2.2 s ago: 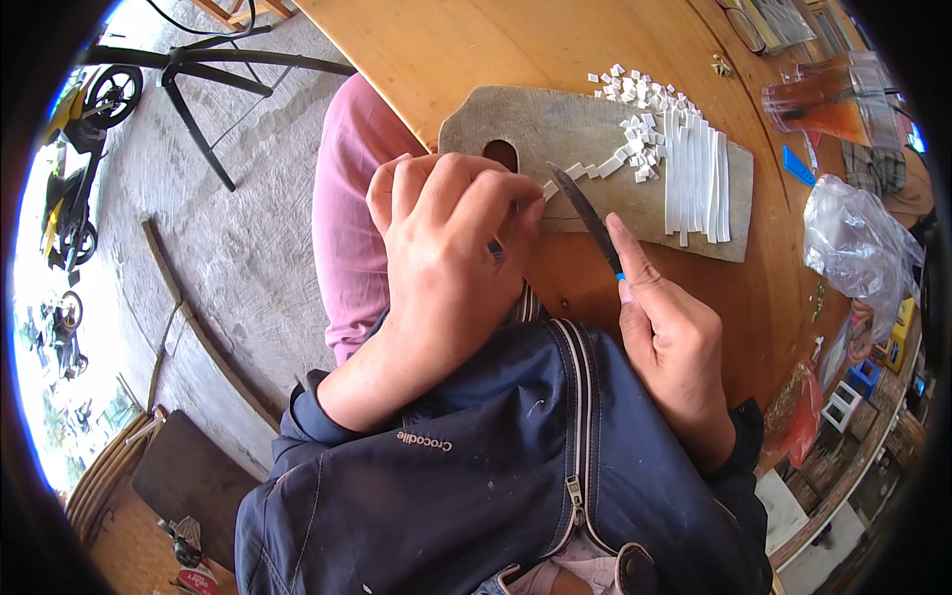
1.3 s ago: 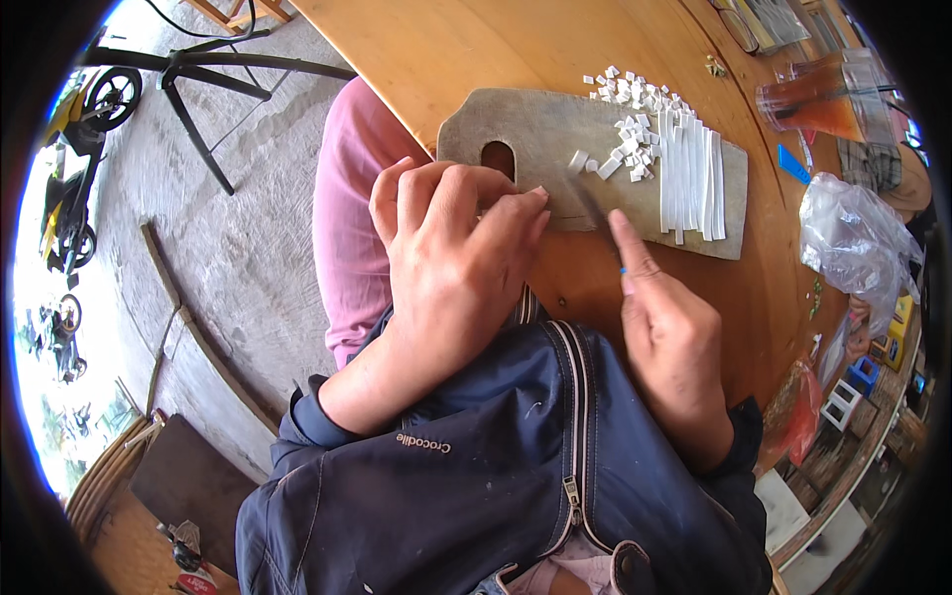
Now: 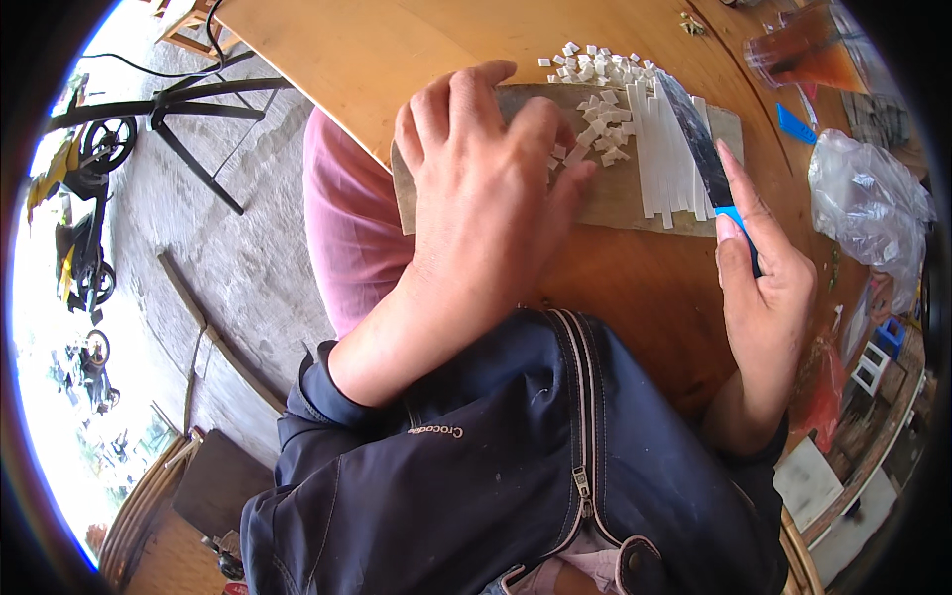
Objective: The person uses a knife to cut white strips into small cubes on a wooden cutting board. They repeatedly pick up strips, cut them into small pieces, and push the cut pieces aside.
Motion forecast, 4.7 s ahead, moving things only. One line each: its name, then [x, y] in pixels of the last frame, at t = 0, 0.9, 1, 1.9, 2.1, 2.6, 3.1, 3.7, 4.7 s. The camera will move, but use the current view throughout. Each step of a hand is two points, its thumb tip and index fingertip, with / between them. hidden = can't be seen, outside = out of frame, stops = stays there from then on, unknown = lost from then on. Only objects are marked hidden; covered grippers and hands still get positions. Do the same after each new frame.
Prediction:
knife with blue handle: [717, 189] [660, 179] [669, 186] [731, 168] [689, 192] [649, 208] [632, 224] [622, 227] [734, 168]
short white strip piece: hidden hidden hidden [590, 90] [545, 93] [573, 165] [565, 165] [568, 169] hidden
left hand: [563, 160]/[550, 137] [613, 242]/[523, 112] [612, 234]/[530, 102] [579, 91]/[569, 75] [527, 101]/[520, 88] [558, 183]/[553, 166] [536, 208]/[561, 175] [540, 214]/[564, 176] [591, 196]/[586, 91]
right hand: [730, 226]/[721, 151] [683, 238]/[669, 154] [692, 236]/[680, 154] [733, 200]/[731, 140] [706, 231]/[695, 159] [668, 242]/[651, 169] [661, 269]/[636, 185] [658, 277]/[621, 200] [741, 202]/[736, 145]

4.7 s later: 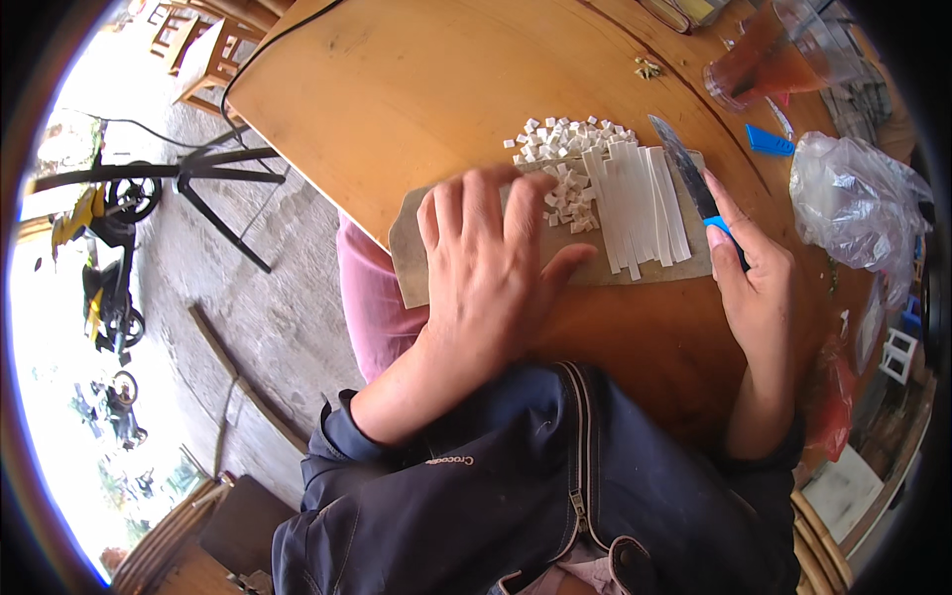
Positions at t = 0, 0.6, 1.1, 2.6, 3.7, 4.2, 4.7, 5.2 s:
knife with blue handle: [705, 204] [691, 202] [689, 198] [698, 214] [724, 220] [749, 246] [737, 223] [734, 207]
wooden cutting board: [558, 225] [558, 225] [558, 225] [558, 225] [570, 244] [597, 268] [587, 245] [587, 245]
long white strip: [602, 213] [602, 213] [602, 213] [602, 213] [602, 213] [602, 213] [602, 213] [632, 240]
heap of small white cubes: [570, 199] [545, 148] [569, 138] stops
left hand: [571, 255]/[549, 163] [561, 186]/[514, 54] [529, 199]/[527, 34] [543, 168]/[543, 9] [517, 260]/[472, 150] [543, 294]/[521, 200] [606, 261]/[605, 165] [605, 206]/[602, 182]
right hand: [716, 235]/[704, 181] [694, 226]/[690, 177] [689, 223]/[687, 174] [694, 235]/[691, 182] [714, 248]/[719, 199] [729, 266]/[730, 270] [717, 242]/[726, 264] [713, 226]/[724, 249]

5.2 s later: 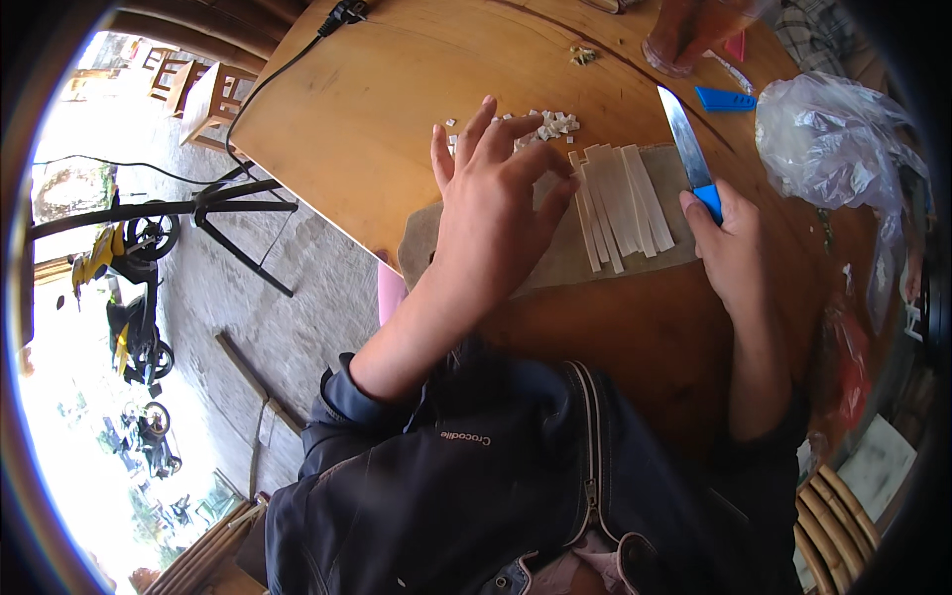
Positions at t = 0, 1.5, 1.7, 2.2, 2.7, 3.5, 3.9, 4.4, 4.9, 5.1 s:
knife with blue handle: [699, 174] [729, 162] [739, 165] [749, 167] [734, 186] [610, 285] [607, 281] [603, 292] [610, 294] [601, 295]
long white strip: [585, 217] [527, 244] [527, 244] [527, 244] [527, 244] [536, 245] [534, 247] [531, 252] [526, 253] [524, 256]
left hand: [564, 192]/[555, 170] outside outside outside [552, 324]/[547, 251] [566, 314]/[560, 232] [560, 308]/[553, 233] [557, 306]/[553, 235] stops
right hand: [680, 195]/[696, 217] [705, 187]/[700, 165] [712, 187]/[707, 164] [722, 187]/[719, 165] [733, 202]/[733, 178] [630, 338]/[609, 261] [634, 340]/[606, 267] [622, 344]/[604, 266] [622, 340]/[609, 266] [620, 343]/[600, 268]

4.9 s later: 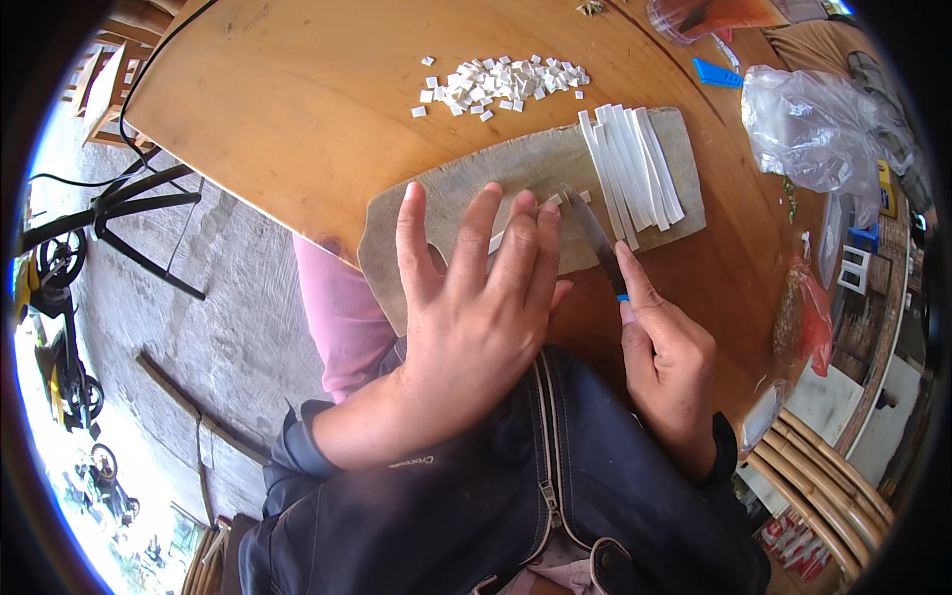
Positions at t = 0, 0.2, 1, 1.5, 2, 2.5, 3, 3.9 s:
knife with blue handle: [613, 272] [603, 273] [603, 275] [595, 268] [591, 276] [598, 274] [585, 284] [575, 293]
long white strip: [515, 229] [512, 232] [501, 238] [511, 230] [520, 221] [529, 213] [517, 224] [495, 251]
left hand: [543, 291]/[544, 208] [541, 289]/[542, 209] [537, 292]/[539, 213] [534, 296]/[537, 213] [527, 300]/[534, 215] [517, 312]/[529, 219] [514, 314]/[526, 225] [502, 319]/[513, 233]
right hand: [622, 320]/[620, 242] [620, 323]/[610, 245] [622, 324]/[609, 245] [614, 318]/[599, 240] [613, 328]/[597, 249] [622, 321]/[605, 252] [614, 329]/[587, 259] [601, 340]/[576, 265]

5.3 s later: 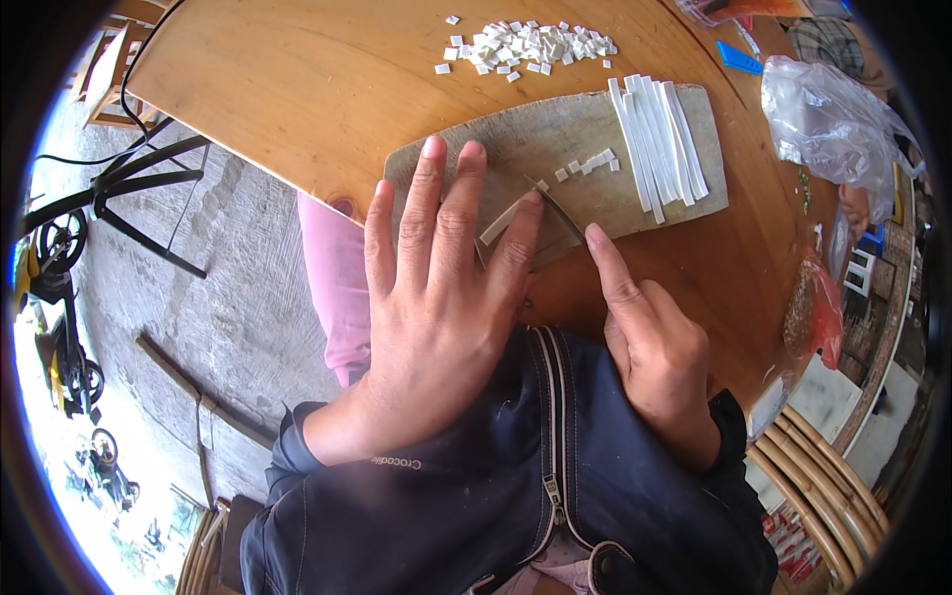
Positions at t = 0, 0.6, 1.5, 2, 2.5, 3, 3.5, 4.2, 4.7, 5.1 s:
knife with blue handle: [592, 256] [603, 265] [592, 261] [590, 272] [599, 263] [584, 274] [608, 258] [620, 260] [599, 265] [598, 265]
long white strip: [507, 217] [512, 214] [507, 211] [507, 215] [507, 215] [504, 218] [504, 220] [539, 200] stops
left hand: [501, 283]/[530, 197] [499, 294]/[527, 205] [491, 294]/[524, 203] [492, 299]/[523, 211] [485, 303]/[516, 218] [493, 304]/[513, 220] [489, 285]/[511, 225] [517, 216]/[516, 212] stops
right hand: [631, 315]/[596, 232] [626, 314]/[609, 235] [616, 308]/[596, 230] [614, 316]/[589, 242] [618, 312]/[600, 233] [611, 323]/[584, 247] [627, 301]/[609, 225] [638, 303]/[625, 224] [619, 311]/[601, 228] [621, 319]/[596, 233]

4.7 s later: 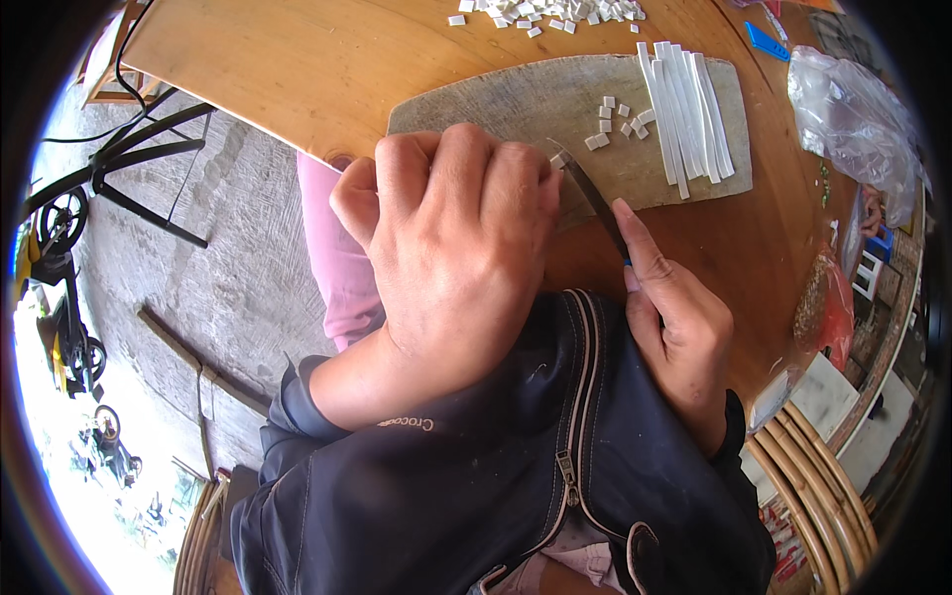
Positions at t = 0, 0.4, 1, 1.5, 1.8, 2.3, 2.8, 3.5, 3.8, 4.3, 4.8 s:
knife with blue handle: [617, 238] [616, 238] [619, 238] [613, 240] [614, 240] [609, 245] [607, 248] [614, 247] [633, 218] [739, 192] [725, 194]
long white strip: [556, 162] [556, 163] [551, 164] [548, 166] [543, 172] [540, 175] [537, 173] hidden hidden hidden hidden
left hand: [536, 182]/[531, 172] [534, 181]/[528, 171] [512, 224]/[540, 176] [515, 227]/[541, 180] [507, 255]/[520, 191] [511, 253]/[519, 189] [510, 248]/[528, 189] [497, 237]/[520, 198] [483, 219]/[495, 200] [593, 99]/[603, 47] [613, 49]/[615, 35]
right hand: [634, 288]/[623, 199] [636, 298]/[617, 204] [636, 286]/[625, 198] [635, 298]/[613, 206] [633, 285]/[617, 198] [637, 292]/[608, 216] [632, 294]/[610, 218] [633, 294]/[613, 208] [654, 255]/[632, 177] [738, 221]/[744, 158] [722, 226]/[727, 166]

